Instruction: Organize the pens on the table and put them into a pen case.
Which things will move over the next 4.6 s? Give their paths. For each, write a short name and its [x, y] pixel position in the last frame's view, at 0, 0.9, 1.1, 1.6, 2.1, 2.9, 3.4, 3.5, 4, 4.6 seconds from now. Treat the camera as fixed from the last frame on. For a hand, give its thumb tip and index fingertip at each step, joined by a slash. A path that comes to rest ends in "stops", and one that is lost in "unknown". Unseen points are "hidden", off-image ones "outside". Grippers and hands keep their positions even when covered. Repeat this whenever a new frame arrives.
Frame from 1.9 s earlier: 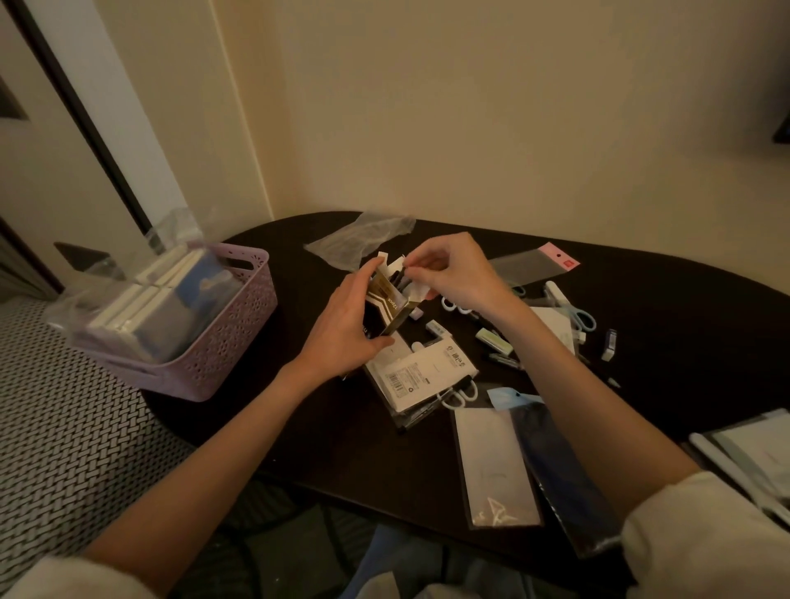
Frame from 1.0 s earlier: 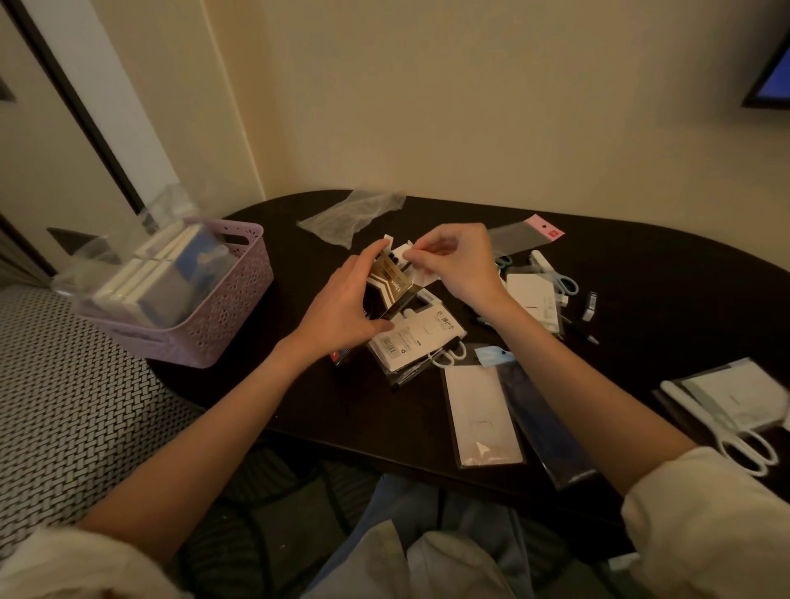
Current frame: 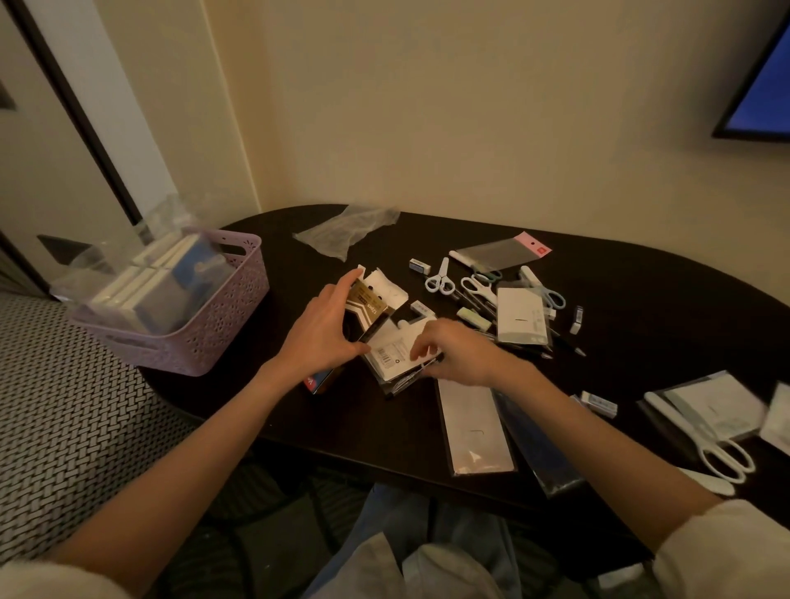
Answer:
black and gold pen box: [359, 315] [386, 307] [396, 305] [407, 303] [474, 338] [470, 342] [467, 324] [465, 324] [465, 321] [438, 314]
white card in clear sleeve: [522, 315] [522, 315] [522, 315] [522, 315] [522, 315] [535, 310] [542, 296] [581, 282] [634, 309] [618, 310]
bunch of black pens: [413, 373] [480, 331] [486, 332] [498, 311] [598, 324] [586, 319] [581, 295] [608, 285] [592, 302] [538, 317]
left hand: [372, 349]/[359, 264] [401, 339]/[387, 254] [411, 336]/[399, 250] [420, 335]/[410, 248] [486, 377]/[490, 288] [482, 375]/[485, 290] [474, 360]/[475, 276] [472, 358]/[474, 275] [475, 355]/[474, 271] [449, 346]/[445, 265]
right hand: [420, 368]/[408, 355] [478, 340]/[480, 324] [489, 337]/[492, 327] [502, 318]/[504, 316] [601, 336]/[597, 336] [569, 325]/[582, 327] [555, 303]/[571, 300] [587, 294]/[597, 292] [578, 313]/[599, 298] [535, 328]/[546, 325]

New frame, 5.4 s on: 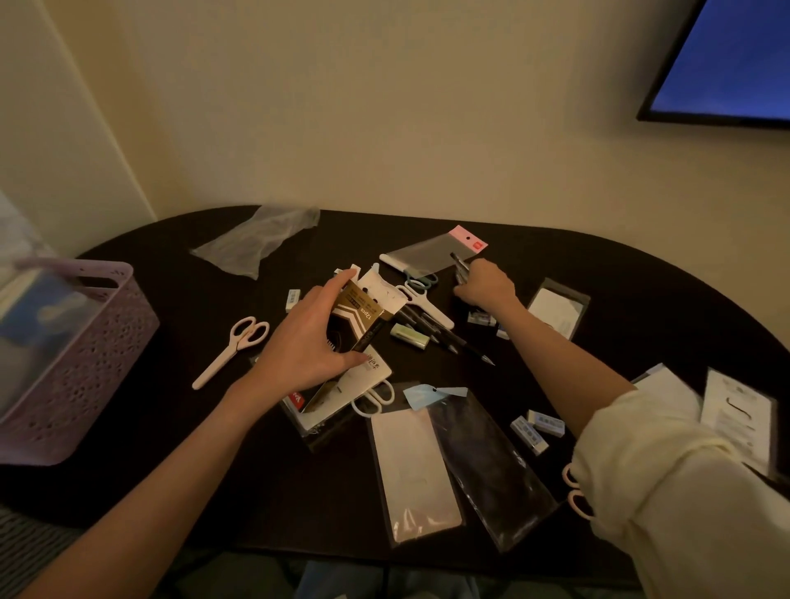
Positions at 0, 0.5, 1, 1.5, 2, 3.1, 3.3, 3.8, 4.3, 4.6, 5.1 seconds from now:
black and gold pen box: [352, 321] [344, 317] [354, 324] [358, 326] [356, 329] [347, 321] [344, 320] [344, 321] [346, 322] [345, 320] [332, 326]
bunch of black pens: [464, 269] [468, 234] [446, 211] [401, 241] [409, 244] [383, 256] [371, 271] [369, 273] [370, 278] [360, 273] [337, 278]
left hand: [370, 355]/[353, 263] [361, 355]/[353, 255] [376, 364]/[360, 257] [379, 369]/[362, 262] [373, 370]/[359, 265] [367, 363]/[343, 258] [364, 361]/[340, 255] [362, 361]/[341, 256] [366, 365]/[347, 258] [373, 358]/[340, 257] [366, 356]/[320, 267]
right hand: [456, 289]/[465, 282] [441, 219]/[446, 220] [426, 191]/[415, 204] [374, 243]/[380, 246] [379, 238]/[386, 232] [371, 248]/[377, 243] [374, 243]/[372, 253] [370, 256]/[370, 257] [361, 277]/[360, 272] [350, 270]/[357, 250] [337, 268]/[344, 256]

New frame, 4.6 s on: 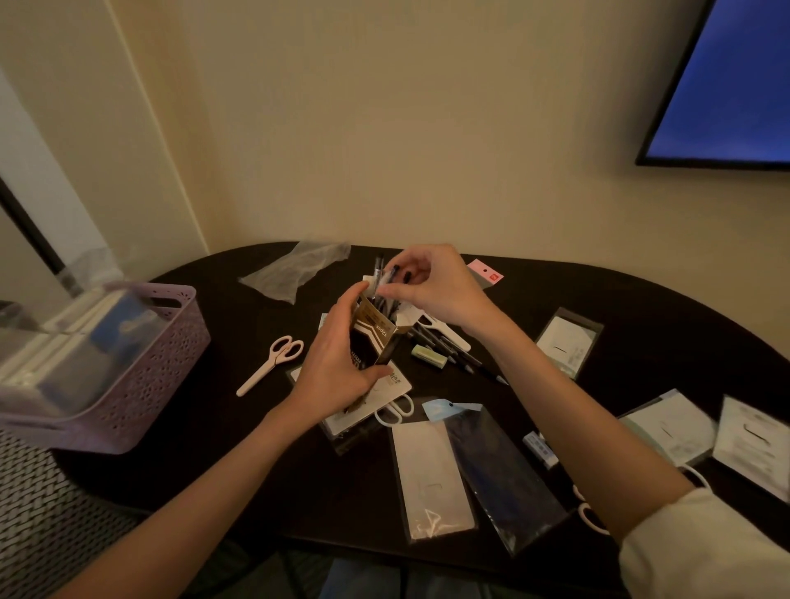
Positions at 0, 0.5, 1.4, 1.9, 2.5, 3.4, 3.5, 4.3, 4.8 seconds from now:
black and gold pen box: [372, 333] [360, 339] [349, 328] [350, 326] [343, 305] [323, 292] [326, 294] [340, 308] [333, 302]
bunch of black pens: [385, 293] [366, 295] [369, 310] [367, 310] [368, 277] [340, 266] [341, 271] [354, 289] [363, 282]
left hand: [394, 368]/[369, 280] [389, 366]/[352, 288] [374, 356]/[352, 283] [376, 355]/[354, 282] [358, 332]/[342, 265] [343, 321]/[319, 250] [348, 323]/[324, 251] [365, 338]/[345, 264] [356, 333]/[330, 257]
right hand: [377, 290]/[383, 274] [366, 287]/[372, 277] [366, 287]/[364, 279] [367, 293]/[363, 287] [370, 264]/[377, 261] [354, 253]/[360, 249] [349, 258]/[352, 253] [357, 264]/[358, 261] [370, 259]/[368, 260]

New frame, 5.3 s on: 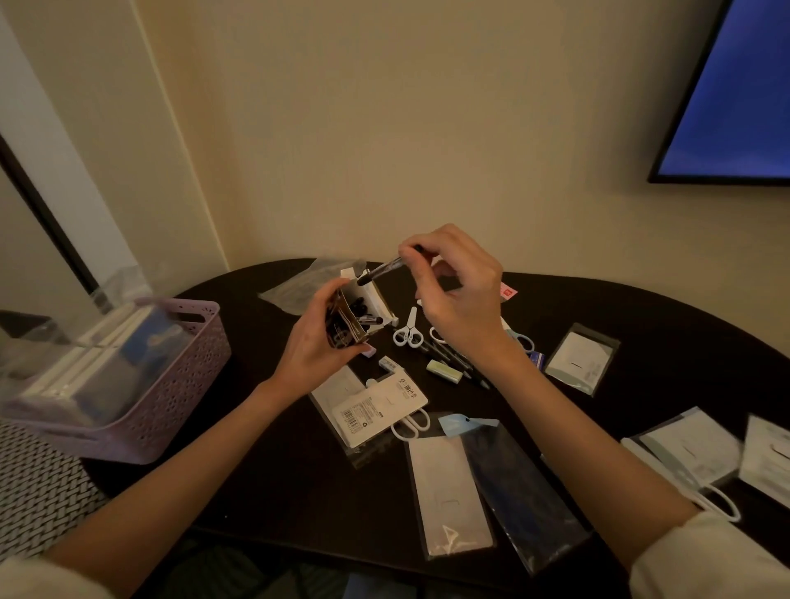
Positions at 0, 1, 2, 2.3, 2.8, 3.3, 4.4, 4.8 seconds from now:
black and gold pen box: [351, 316] [348, 318] [348, 317] [355, 328] [362, 340] [363, 332] [332, 330] [339, 341]
bunch of black pens: [390, 266] [364, 299] [362, 297] [367, 315] hidden hidden hidden hidden
black gel pen: [488, 378] [488, 378] [488, 378] [488, 378] [488, 378] [488, 378] [411, 261] [371, 308]
left hand: [371, 346]/[349, 276] [372, 347]/[350, 277] [370, 344]/[343, 275] [376, 357]/[359, 283] [372, 364]/[372, 298] [367, 363]/[364, 295] [349, 361]/[330, 290] [359, 372]/[336, 300]
right hand: [408, 248]/[404, 244] [372, 286]/[367, 279] [375, 280]/[372, 269] [370, 303]/[366, 291] [372, 323]/[368, 323] [470, 334]/[468, 339] [408, 260]/[420, 246] [356, 316]/[356, 305]

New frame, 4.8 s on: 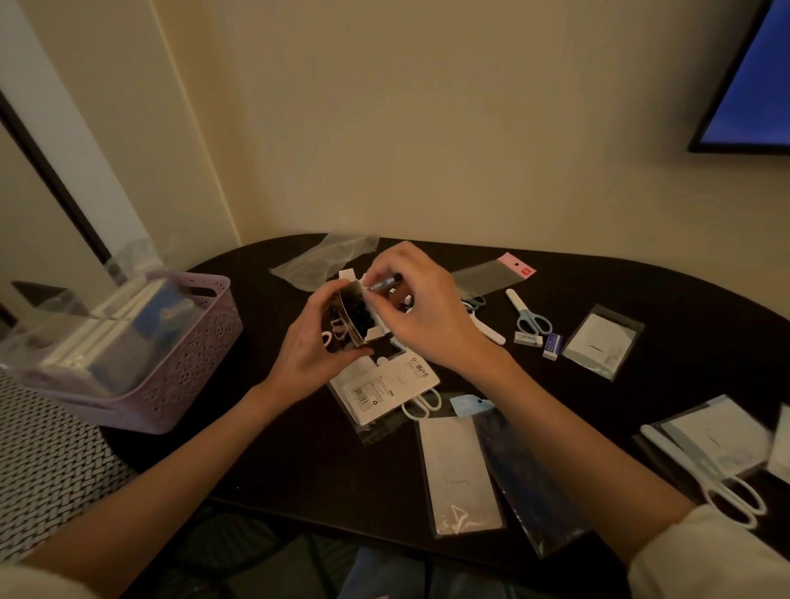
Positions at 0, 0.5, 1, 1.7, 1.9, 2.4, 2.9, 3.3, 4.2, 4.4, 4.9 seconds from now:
black and gold pen box: [349, 319] [358, 328] [360, 326] [342, 317] [330, 323] [318, 320] [321, 320] [331, 322] [332, 328] [333, 328] [342, 328]
black gel pen: [465, 342] [465, 342] [465, 342] [465, 342] [465, 342] [440, 327] [446, 332] [445, 252] [345, 276] [338, 292] hidden
left hand: [370, 351]/[346, 276] [376, 355]/[364, 283] [380, 359]/[367, 283] [356, 349]/[344, 274] [340, 355]/[331, 281] [333, 353]/[316, 277] [336, 352]/[319, 276] [344, 357]/[331, 277] [352, 363]/[330, 283] [352, 363]/[329, 285] [359, 365]/[334, 286]
right hand: [367, 293]/[367, 281] [371, 305]/[375, 295] [380, 311]/[373, 287] [414, 264]/[403, 256] [446, 299]/[435, 293] [437, 330]/[444, 327] [449, 333]/[450, 317] [429, 268]/[427, 261] [342, 290]/[341, 269] [343, 292]/[339, 276] [438, 287]/[430, 274]

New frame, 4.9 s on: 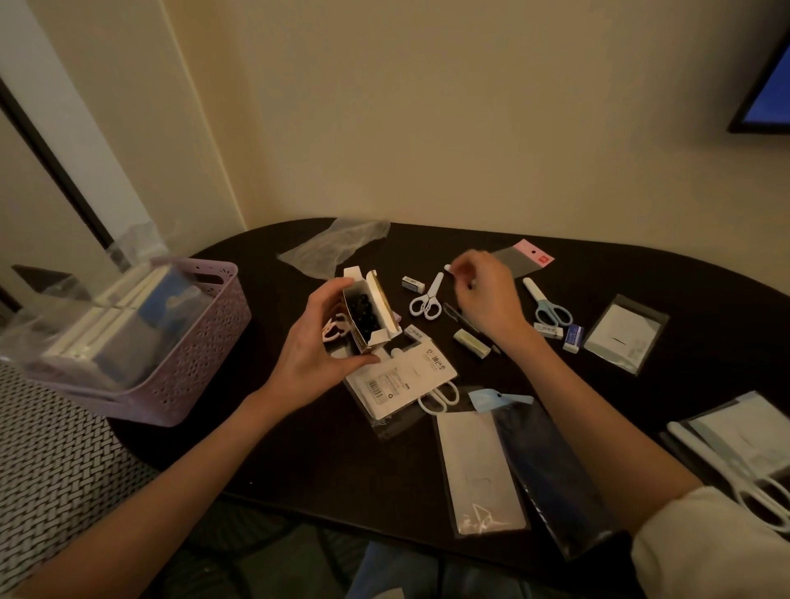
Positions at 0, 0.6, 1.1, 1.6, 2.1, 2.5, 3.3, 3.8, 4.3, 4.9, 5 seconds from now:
black and gold pen box: [359, 320] [357, 327] [370, 333] [362, 320] [359, 318] [362, 320] [367, 323] [352, 311] [343, 310] [344, 320] [346, 322]
black gel pen: [475, 329] [461, 311] [461, 229] [467, 269] [428, 266] [408, 274] hidden hidden hidden hidden hidden
black gel pen: [464, 326] [464, 326] [464, 326] hidden hidden hidden hidden [482, 323] [477, 240] [389, 275] [384, 276]
left hand: [376, 358]/[352, 275] [368, 360]/[357, 283] [362, 358]/[367, 289] [370, 350]/[362, 275] [381, 353]/[362, 271] [383, 356]/[362, 273] [386, 359]/[371, 278] [373, 348]/[351, 265] [364, 347]/[340, 261] [364, 358]/[344, 272] [366, 362]/[348, 274]
right hand: [457, 276]/[449, 262] [454, 313]/[461, 308] [447, 221]/[451, 220] [403, 269]/[408, 252] [385, 273]/[388, 258] [376, 278]/[379, 257] [401, 297]/[385, 286] [484, 332]/[486, 327] [464, 241]/[464, 230] [388, 278]/[381, 265] [383, 279]/[376, 265]

